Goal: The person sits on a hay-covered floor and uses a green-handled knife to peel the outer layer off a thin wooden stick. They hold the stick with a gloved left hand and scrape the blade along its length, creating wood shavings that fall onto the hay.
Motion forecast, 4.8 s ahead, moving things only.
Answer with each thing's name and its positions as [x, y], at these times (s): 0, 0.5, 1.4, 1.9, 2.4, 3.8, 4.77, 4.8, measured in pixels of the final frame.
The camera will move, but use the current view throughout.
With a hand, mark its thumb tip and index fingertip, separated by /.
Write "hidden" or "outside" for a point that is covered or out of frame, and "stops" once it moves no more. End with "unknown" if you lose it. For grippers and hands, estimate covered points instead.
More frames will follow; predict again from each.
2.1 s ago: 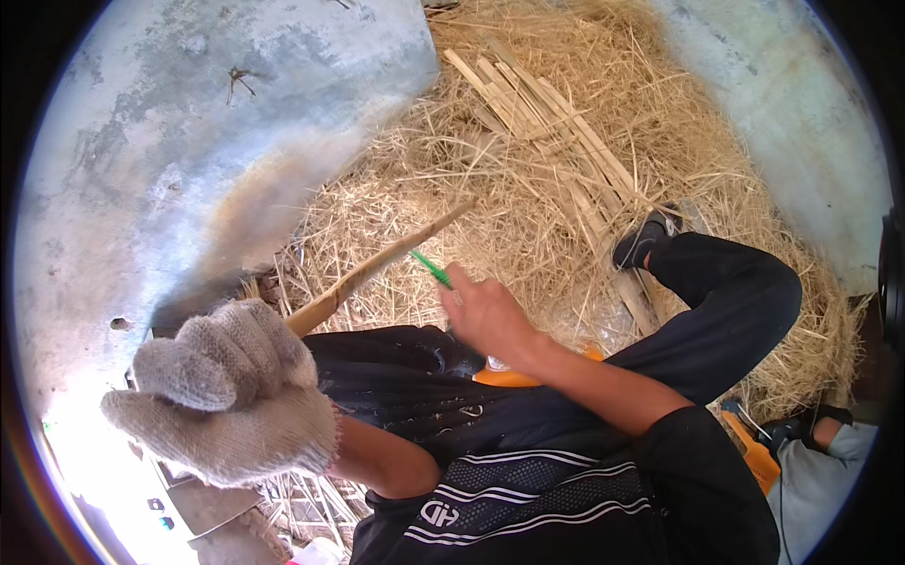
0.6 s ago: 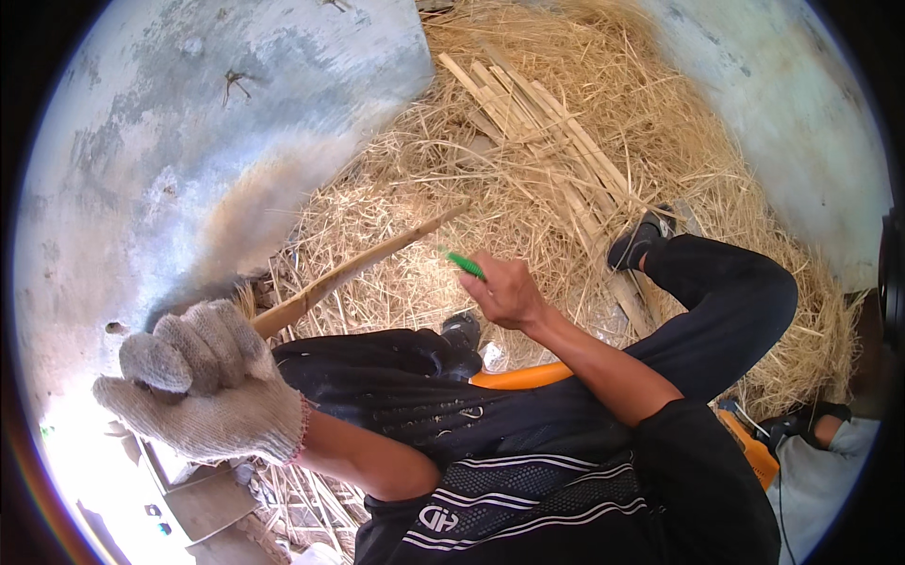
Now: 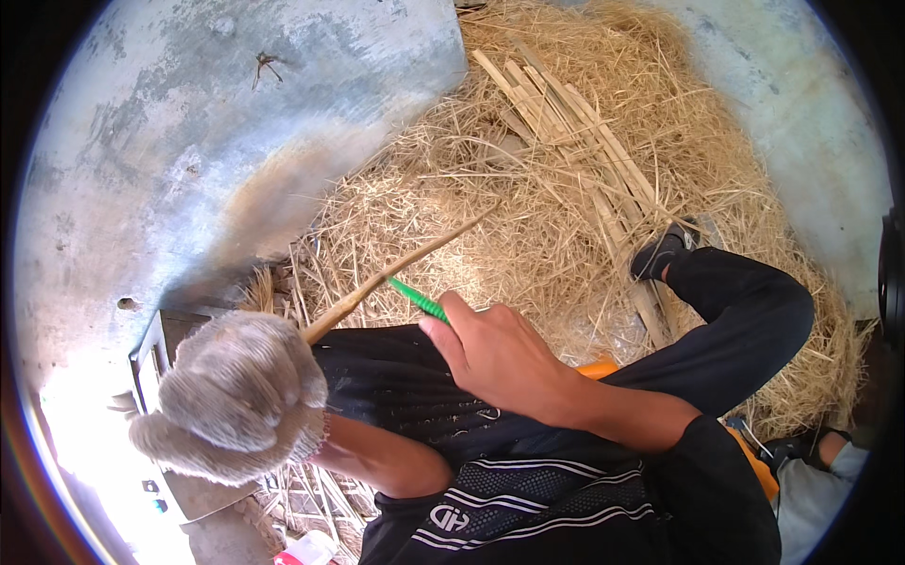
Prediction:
thin wooden stick: [371, 285] [411, 290] [426, 278] [414, 276] [415, 278] [419, 288] [421, 274] [417, 275]
green-handled knife: [410, 292] [405, 321] [452, 285] [455, 263] [492, 244] [437, 288] [450, 255] [428, 262]
left hand: [136, 434]/[255, 443] [180, 484]/[315, 464] [150, 452]/[287, 437] [133, 436]/[264, 431] [131, 441]/[260, 437] [151, 455]/[295, 424] [140, 454]/[270, 429] [139, 456]/[267, 430]
right hand: [428, 327]/[453, 323] [435, 358]/[458, 348] [461, 317]/[475, 311] [468, 294]/[483, 294] [503, 266]/[509, 267] [463, 311]/[479, 303] [464, 285]/[472, 275] [451, 290]/[457, 277]

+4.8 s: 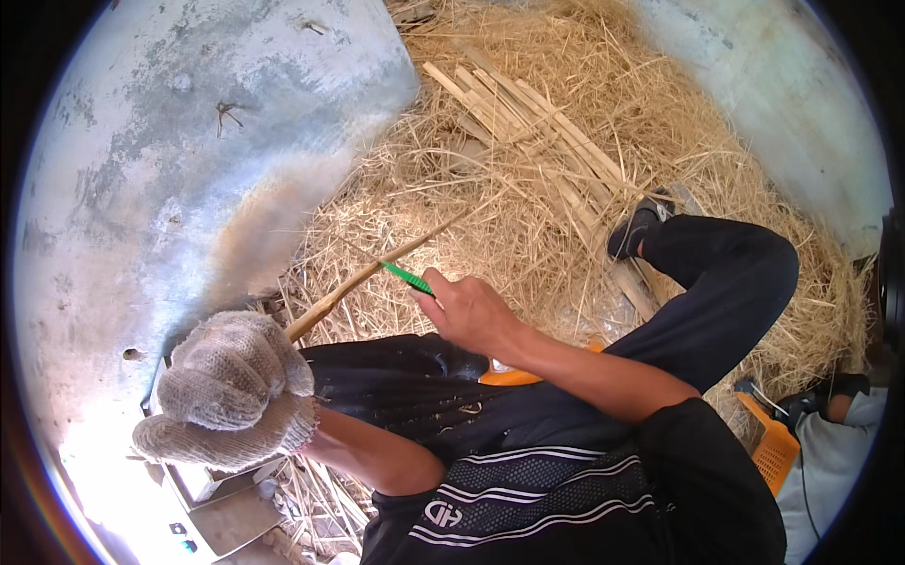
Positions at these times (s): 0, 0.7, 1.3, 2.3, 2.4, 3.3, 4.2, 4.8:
thin wooden stick: [352, 281] [356, 277] [351, 285] [361, 268] [363, 271] [366, 263] [363, 266] [351, 273]
green-handled knife: [400, 274] [450, 253] [413, 271] [420, 276] [412, 281] [427, 265] [419, 268] [397, 272]
left hand: [138, 440]/[242, 422] [137, 425]/[241, 415] [142, 446]/[240, 428] [183, 396]/[255, 421] [186, 399]/[256, 425] [115, 390]/[231, 387] [131, 363]/[229, 380] [125, 366]/[214, 373]
right hand: [424, 297]/[430, 284] [457, 267]/[470, 268] [435, 293]/[441, 288] [438, 302]/[453, 298] [433, 310]/[446, 305] [436, 297]/[453, 293] [435, 297]/[446, 293] [417, 297]/[430, 286]

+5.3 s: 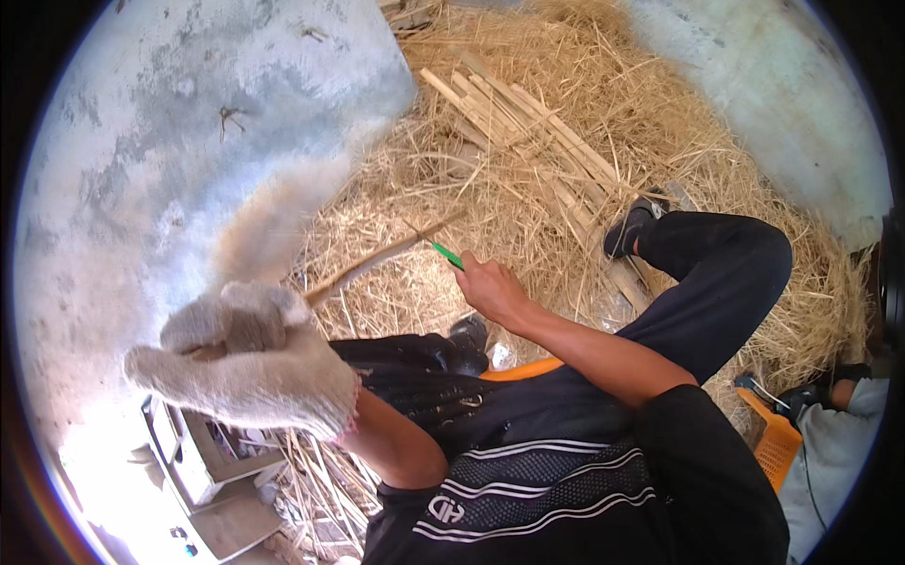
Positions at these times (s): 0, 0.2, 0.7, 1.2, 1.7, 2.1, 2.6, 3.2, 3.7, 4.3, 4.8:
thin wooden stick: [361, 264] [346, 277] [351, 265] [331, 280] [330, 285] [325, 280] [324, 288] [322, 290] [325, 282] stops
green-handled knife: [444, 251] [397, 274] [531, 257] [400, 284] [378, 275] [339, 302] [336, 311] [343, 309] [360, 304] [393, 280] [360, 299]
left hand: [126, 372]/[233, 354] [124, 380]/[214, 357] [125, 384]/[213, 357] [132, 394]/[179, 351] [132, 390]/[181, 344] [130, 392]/[184, 352] [132, 386]/[192, 348] [131, 387]/[193, 350] [131, 394]/[188, 339] [130, 392]/[199, 348] [133, 384]/[191, 346]
right hand: [445, 278]/[458, 273] [430, 283]/[439, 274] [523, 271]/[532, 269] [417, 306]/[441, 306] [396, 302]/[413, 298] [366, 330]/[382, 317] [366, 339]/[381, 323] [371, 337]/[387, 324] [384, 337]/[394, 323] [406, 310]/[418, 307] [392, 318]/[403, 312]

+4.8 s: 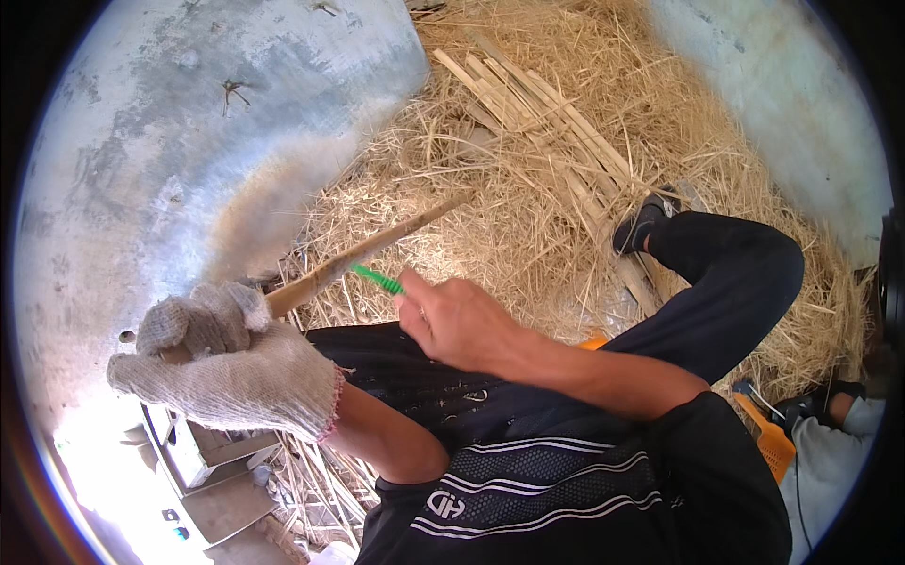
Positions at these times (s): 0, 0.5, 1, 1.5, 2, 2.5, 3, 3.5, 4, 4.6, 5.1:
thin wooden stick: [348, 258] [351, 255] [342, 260] [345, 255] [330, 266] [336, 263] stops
green-handled knife: [372, 275] [426, 238] [493, 233] [347, 295] [347, 290] [396, 262] [406, 247] [382, 263] [427, 233] [429, 230] [457, 218]
left hand: [120, 368]/[185, 326] [122, 354]/[181, 323] [126, 370]/[176, 344] [119, 366]/[173, 329] [122, 366]/[174, 336] [124, 366]/[181, 334] [120, 373]/[180, 329] [115, 369]/[181, 327] [120, 358]/[181, 330] [112, 377]/[189, 345] [118, 378]/[176, 341]
right hand: [405, 298]/[416, 292] [434, 268]/[444, 264] [496, 252]/[505, 249] [381, 322]/[398, 310] [370, 320]/[389, 315] [409, 283]/[423, 281] [426, 266]/[439, 267] [408, 283]/[419, 274] [438, 252]/[449, 254] [446, 246]/[456, 241] [478, 236]/[486, 235]

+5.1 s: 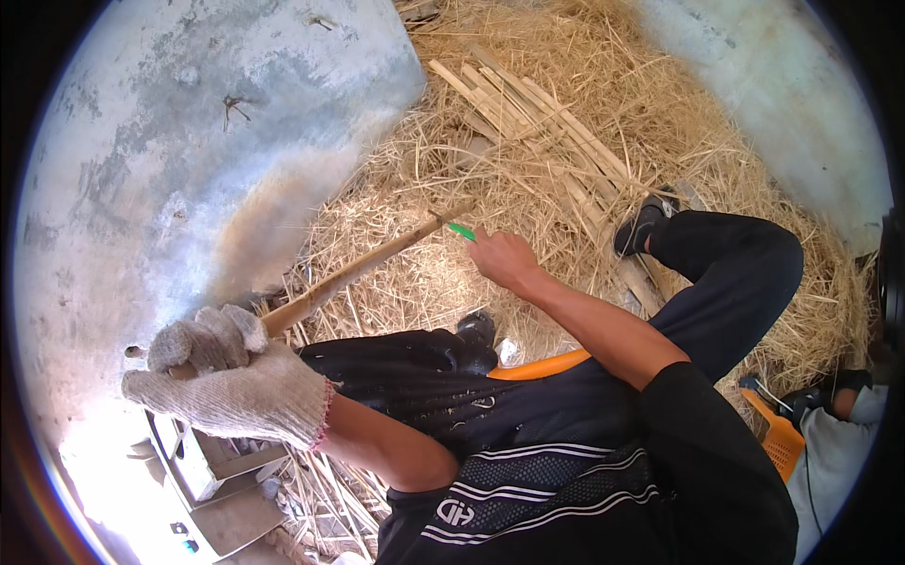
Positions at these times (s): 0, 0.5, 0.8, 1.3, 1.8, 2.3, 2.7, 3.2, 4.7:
green-handled knife: [460, 230] [358, 307] [360, 305] [387, 287] [373, 296] [431, 260] [445, 254] [392, 273] [445, 242]
left hand: [129, 391]/[189, 355] [129, 388]/[195, 343] [126, 387]/[191, 344] [137, 409]/[208, 368] [131, 409]/[210, 368] [132, 398]/[211, 356] [126, 406]/[216, 378] [128, 400]/[205, 360] [123, 391]/[213, 361]
right hand: [481, 248]/[489, 246] [385, 334]/[400, 328] [384, 336]/[401, 327] [403, 312]/[419, 306] [406, 323]/[421, 312] [443, 278]/[455, 274] [447, 269]/[461, 271] [424, 286]/[434, 283] [453, 270]/[463, 274]

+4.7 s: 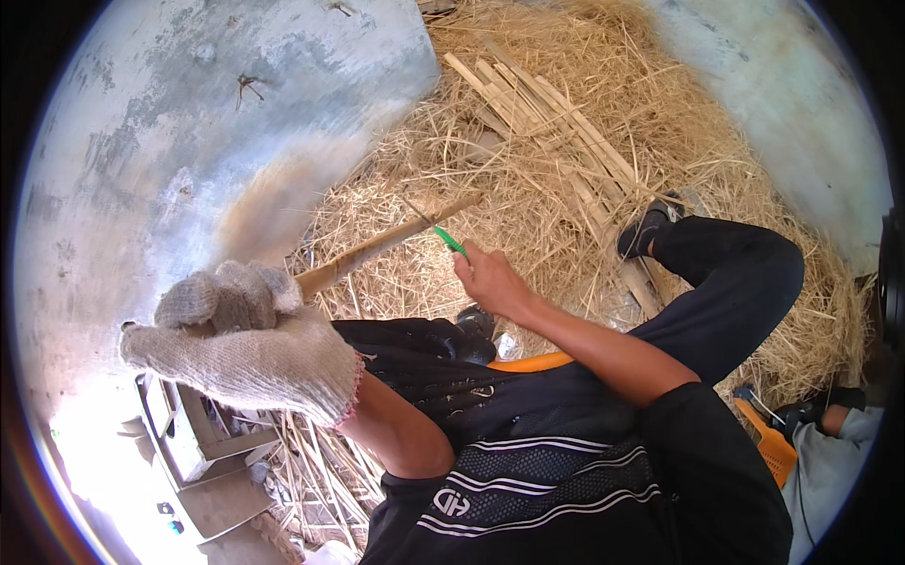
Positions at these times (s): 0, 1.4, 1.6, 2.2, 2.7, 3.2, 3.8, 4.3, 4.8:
green-handled knife: [447, 237] [402, 255] [403, 261] [411, 256] [469, 236] [388, 279] [420, 253] stops
left hand: [122, 362]/[215, 336] [127, 358]/[205, 320] [130, 356]/[206, 316] [128, 349]/[215, 320] [133, 347]/[218, 311] [122, 356]/[212, 326] [134, 347]/[233, 334] [132, 336]/[237, 358] [135, 330]/[233, 344]
right hand: [454, 265]/[463, 270] [420, 278]/[433, 282] [417, 283]/[432, 288] [428, 274]/[443, 278] [471, 254]/[484, 262] [406, 299]/[422, 301] [429, 271]/[446, 280] [429, 286]/[448, 293] [434, 277]/[451, 281]

